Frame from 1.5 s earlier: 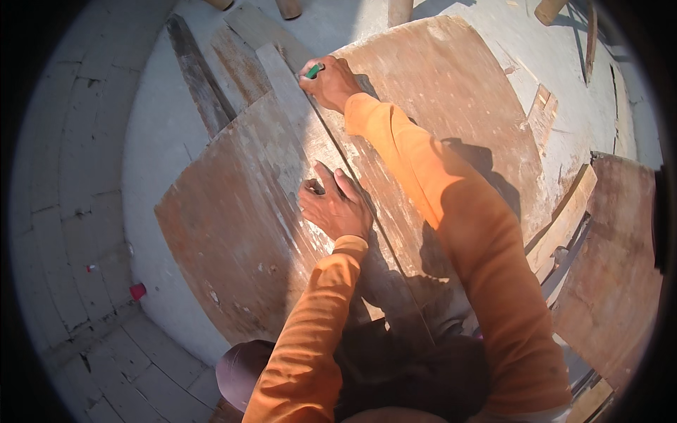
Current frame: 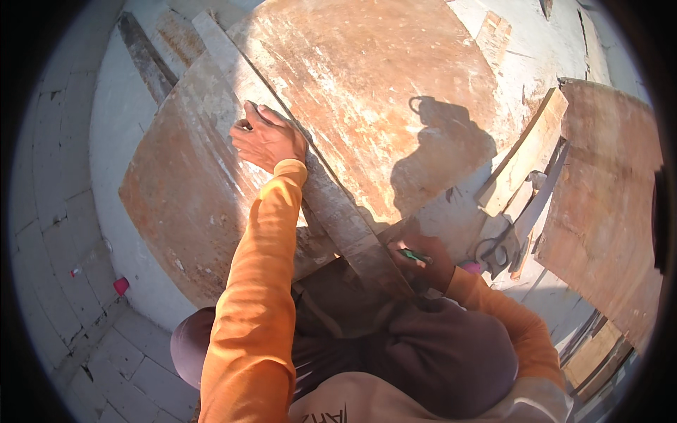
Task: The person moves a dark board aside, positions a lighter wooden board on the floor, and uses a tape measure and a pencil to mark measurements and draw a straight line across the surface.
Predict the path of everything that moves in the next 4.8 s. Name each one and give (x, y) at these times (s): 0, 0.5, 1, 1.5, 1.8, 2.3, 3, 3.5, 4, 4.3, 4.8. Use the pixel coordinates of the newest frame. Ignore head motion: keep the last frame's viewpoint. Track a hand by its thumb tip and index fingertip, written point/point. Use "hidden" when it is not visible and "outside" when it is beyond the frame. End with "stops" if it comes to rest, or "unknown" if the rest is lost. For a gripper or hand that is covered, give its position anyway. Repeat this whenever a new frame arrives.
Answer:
long weathered wooden strip: (307, 182) (296, 174) (307, 157) (465, 118) (491, 123) (511, 137) (511, 137) (511, 137) (511, 137) (511, 137) (553, 104)
green pencil: (415, 255) (426, 271) hidden hidden hidden hidden hidden hidden (474, 294) stops
pink and teal tape measure: (471, 269) (471, 269) (471, 269) (471, 269) (471, 269) (466, 273) (480, 270) (507, 289) (472, 251) (463, 242) (463, 242)
left hand: (263, 108)/(248, 105) (273, 96)/(243, 103) (265, 66)/(225, 77) (493, 101)/(444, 81) (527, 161)/(495, 137) (461, 142)/(440, 122) (313, 406)/(255, 360) (295, 334)/(284, 299) (385, 389)/(370, 368) (409, 388)/(394, 366) (393, 377)/(380, 361)
right hand: (397, 257)/(394, 247) (414, 268)/(414, 255) (502, 262)/(506, 252) (475, 293)/(481, 285) (466, 292)/(476, 281) (450, 277)/(475, 259) (494, 265)/(479, 244) (507, 289)/(506, 274) (461, 260)/(478, 236) (473, 203)/(497, 205) (526, 193)/(517, 194)

